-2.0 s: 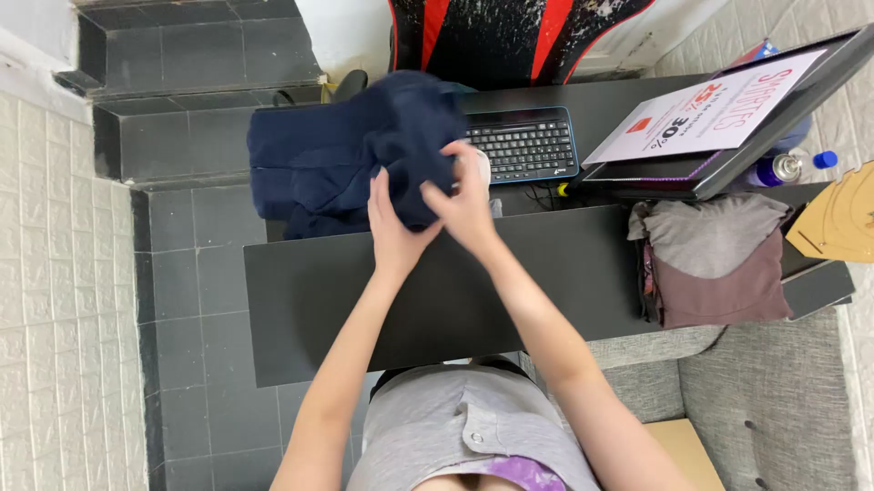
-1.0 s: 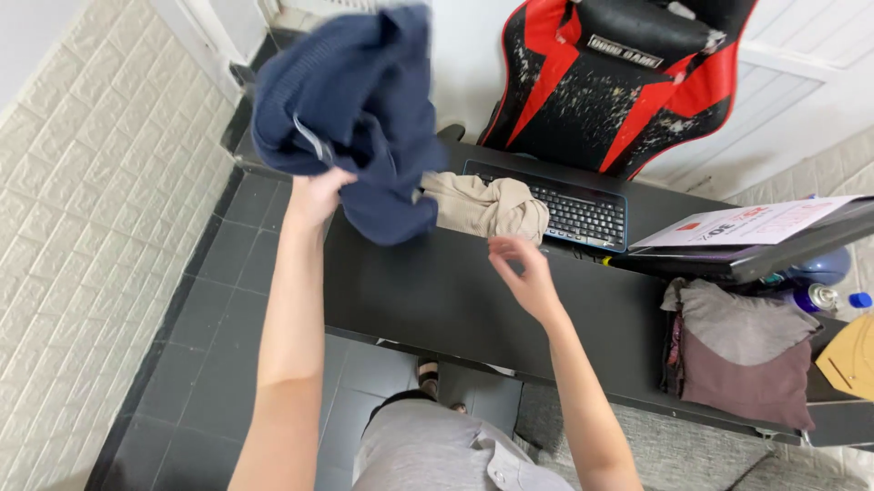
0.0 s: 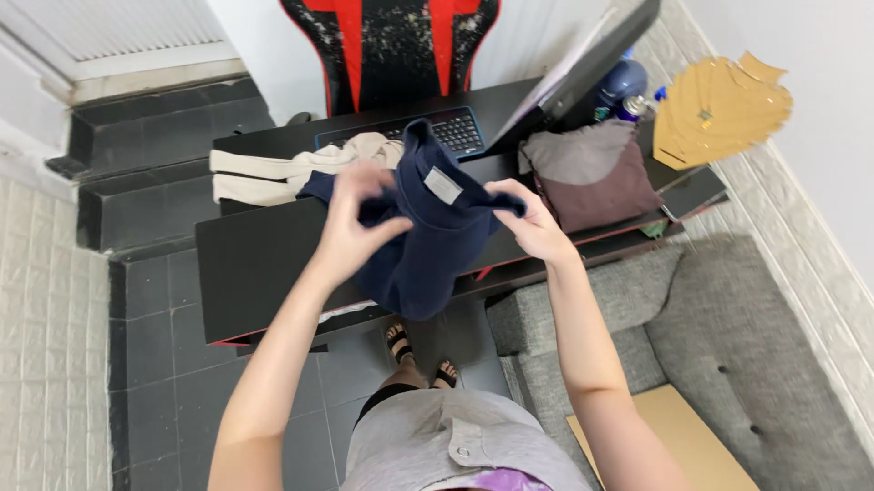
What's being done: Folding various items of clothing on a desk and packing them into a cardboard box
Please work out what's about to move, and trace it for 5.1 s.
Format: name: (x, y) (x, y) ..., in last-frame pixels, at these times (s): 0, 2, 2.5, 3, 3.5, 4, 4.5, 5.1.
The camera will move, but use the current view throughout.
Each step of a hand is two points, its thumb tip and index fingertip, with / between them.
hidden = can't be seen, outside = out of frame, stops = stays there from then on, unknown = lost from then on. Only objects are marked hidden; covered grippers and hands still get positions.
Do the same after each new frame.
navy blue sweatshirt: (430, 225) (357, 97) (448, 124) (389, 141) (352, 207) (358, 202) (370, 207) (376, 216)
left hand: (414, 223)/(384, 193) outside unknown
right hand: (493, 205)/(483, 192) (550, 157)/(537, 160) (676, 212)/(662, 212) (377, 302)/(387, 283) (279, 317)/(298, 309) (487, 212)/(492, 210) (497, 210)/(509, 212) (525, 248)/(545, 239)

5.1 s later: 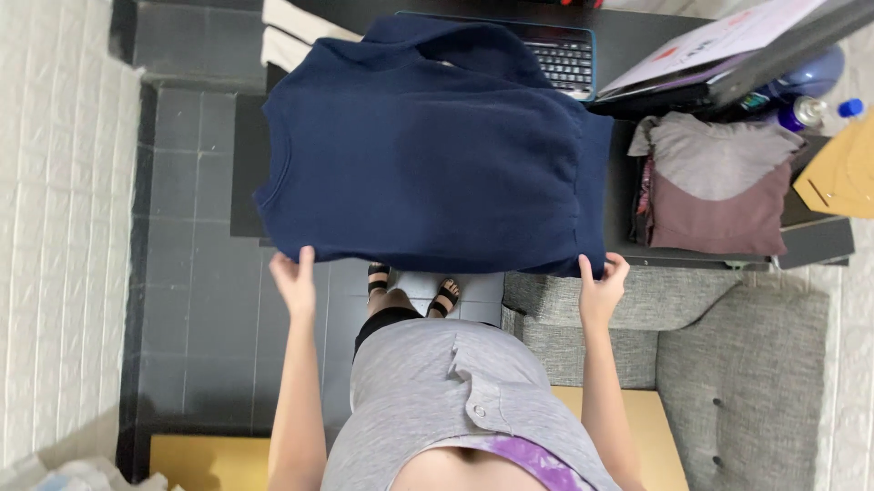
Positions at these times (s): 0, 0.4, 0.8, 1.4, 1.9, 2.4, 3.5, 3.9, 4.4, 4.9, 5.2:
navy blue sweatshirt: (430, 164) (428, 161) (425, 187) (430, 164) (431, 147) (424, 145) (440, 147) stops
left hand: (312, 245)/(289, 250) (336, 280)/(332, 275) (320, 323)/(315, 325) (261, 213)/(261, 208) (316, 161)/(299, 150) (329, 264)/(299, 246) (395, 194)/(402, 184) (377, 190)/(389, 189) (301, 203)/(291, 226) (321, 221)/(338, 194) (304, 229)/(327, 207)
right hand: (583, 257)/(609, 255) (559, 287)/(589, 251) (589, 280)/(583, 269) (599, 238)/(607, 229) (583, 194)/(599, 189) (537, 244)/(534, 238) (567, 238)/(577, 216) (579, 199)/(592, 182) (603, 202)/(624, 185) (562, 231)/(554, 204) (565, 240)/(561, 222)

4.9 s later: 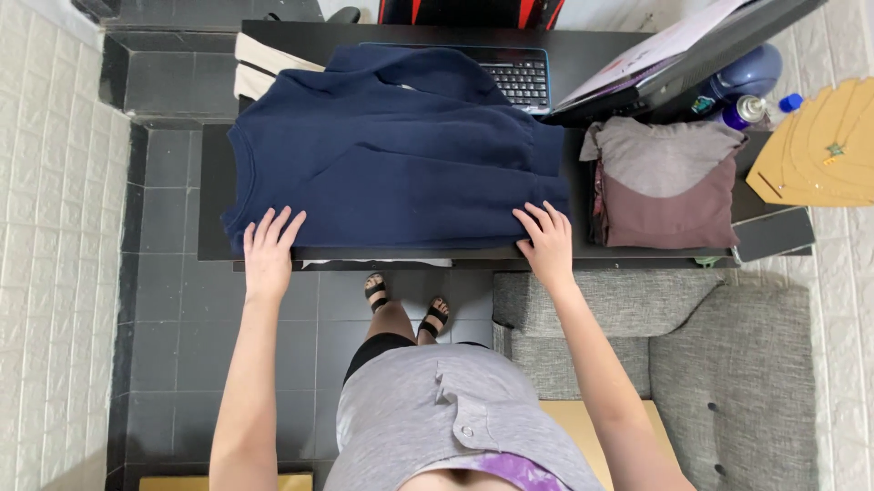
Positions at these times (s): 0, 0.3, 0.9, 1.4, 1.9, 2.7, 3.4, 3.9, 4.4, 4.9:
navy blue sweatshirt: (396, 164) (398, 165) (399, 156) (401, 177) (389, 154) (389, 179) (384, 191) (395, 182) (403, 186) (405, 196)
left hand: (290, 240)/(304, 212) (272, 248)/(294, 225) (277, 148)/(276, 135) (324, 100)/(325, 96) (266, 32)/(274, 34) (303, 153)/(278, 139) (306, 209)/(307, 195) (284, 157)/(294, 156) (341, 126)/(338, 123) (345, 128)/(346, 111)
right hand: (525, 236)/(514, 210) (528, 245)/(522, 227) (510, 160)/(506, 154) (465, 91)/(475, 94) (516, 111)/(506, 87) (474, 192)/(477, 176) (385, 107)/(371, 118) (526, 155)/(534, 140) (545, 178)/(550, 171) (544, 178)/(557, 178)

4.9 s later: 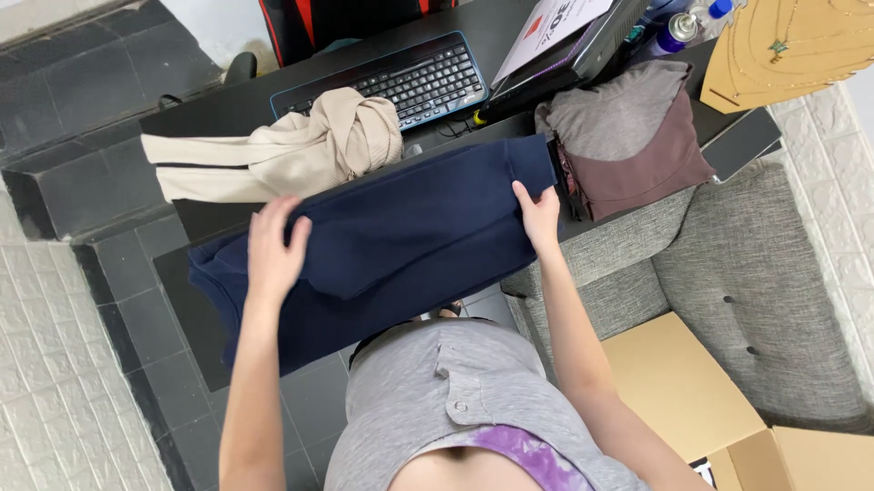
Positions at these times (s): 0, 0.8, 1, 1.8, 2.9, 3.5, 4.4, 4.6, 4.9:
navy blue sweatshirt: (389, 245) (385, 251) (386, 250) (354, 258) (355, 256) (358, 254) (412, 213) (417, 216) (484, 222)
left hand: (306, 219)/(300, 200) (389, 265)/(377, 224) (390, 263)/(378, 223) (427, 215)/(414, 203) (270, 311)/(259, 328) (305, 288)/(289, 270) (455, 213)/(446, 177) (442, 210)/(432, 175) (484, 242)/(466, 203)
right hand: (517, 179)/(529, 171) (494, 199)/(531, 192) (493, 199)/(527, 190) (414, 279)/(416, 235) (394, 250)/(391, 210) (397, 247)/(393, 209) (480, 248)/(484, 242) (489, 228)/(491, 220) (551, 172)/(556, 155)

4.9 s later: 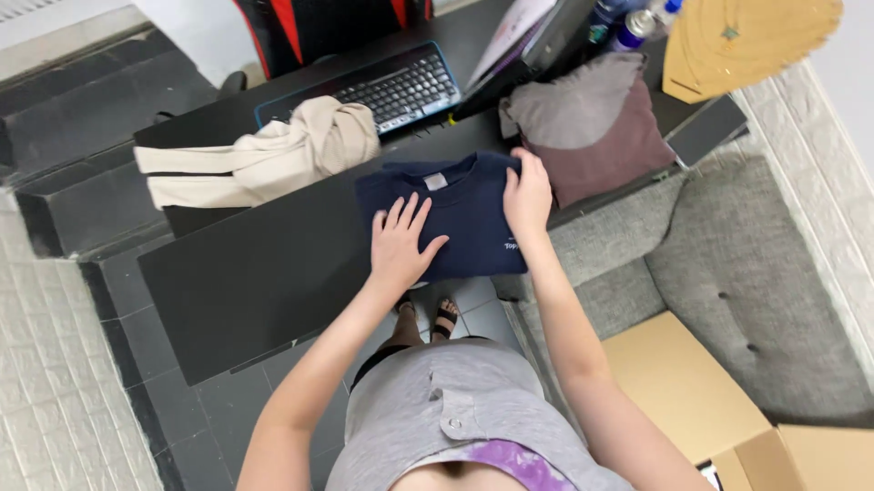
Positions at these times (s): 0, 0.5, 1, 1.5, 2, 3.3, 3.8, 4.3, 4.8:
navy blue sweatshirt: (448, 218) (451, 218) (444, 222) (487, 241) (633, 119) (608, 117) stops
left hand: (447, 237)/(429, 200) (452, 238)/(446, 197) (403, 217)/(366, 206) (453, 223)/(432, 217) (581, 125)/(552, 121) (614, 139)/(612, 91) (505, 207)/(499, 181) (343, 264)/(322, 245) (328, 271)/(318, 249)
right hand: (511, 168)/(514, 152) (463, 209)/(480, 172) (503, 215)/(532, 212) (542, 239)/(553, 236) (733, 71)/(714, 105) (605, 106)/(626, 62) (573, 142)/(567, 131) (358, 152)/(353, 136) (337, 149)/(358, 137)

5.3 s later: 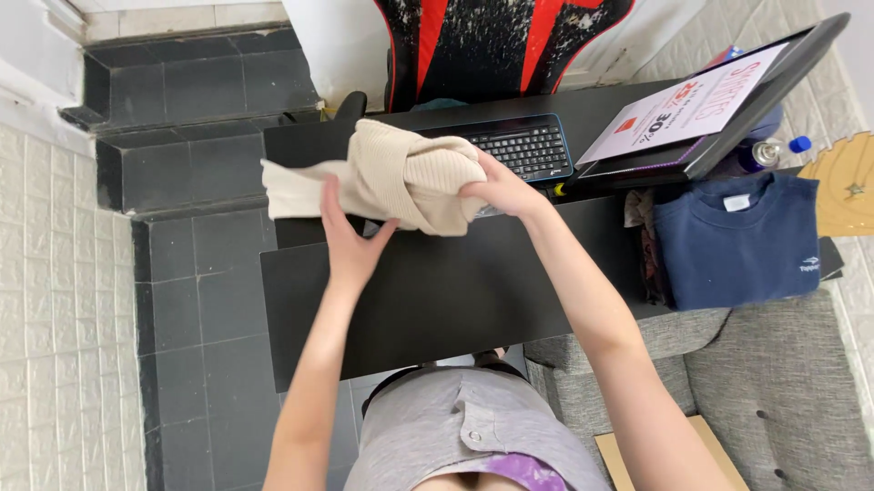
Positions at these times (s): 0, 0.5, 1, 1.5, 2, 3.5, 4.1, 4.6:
beige ribbed cardigan: (403, 177) (459, 223) (517, 268) (607, 342) outside outside outside outside
left hand: (395, 221)/(335, 178) (442, 237)/(436, 181) (505, 236)/(530, 218) (568, 301)/(625, 284) (818, 442)/outside outside (717, 439)/(744, 433) (615, 425)/(623, 412)
right hand: (455, 192)/(452, 140) (526, 213)/(535, 173) (567, 314)/(583, 257) (656, 330)/(663, 309) outside outside outside outside

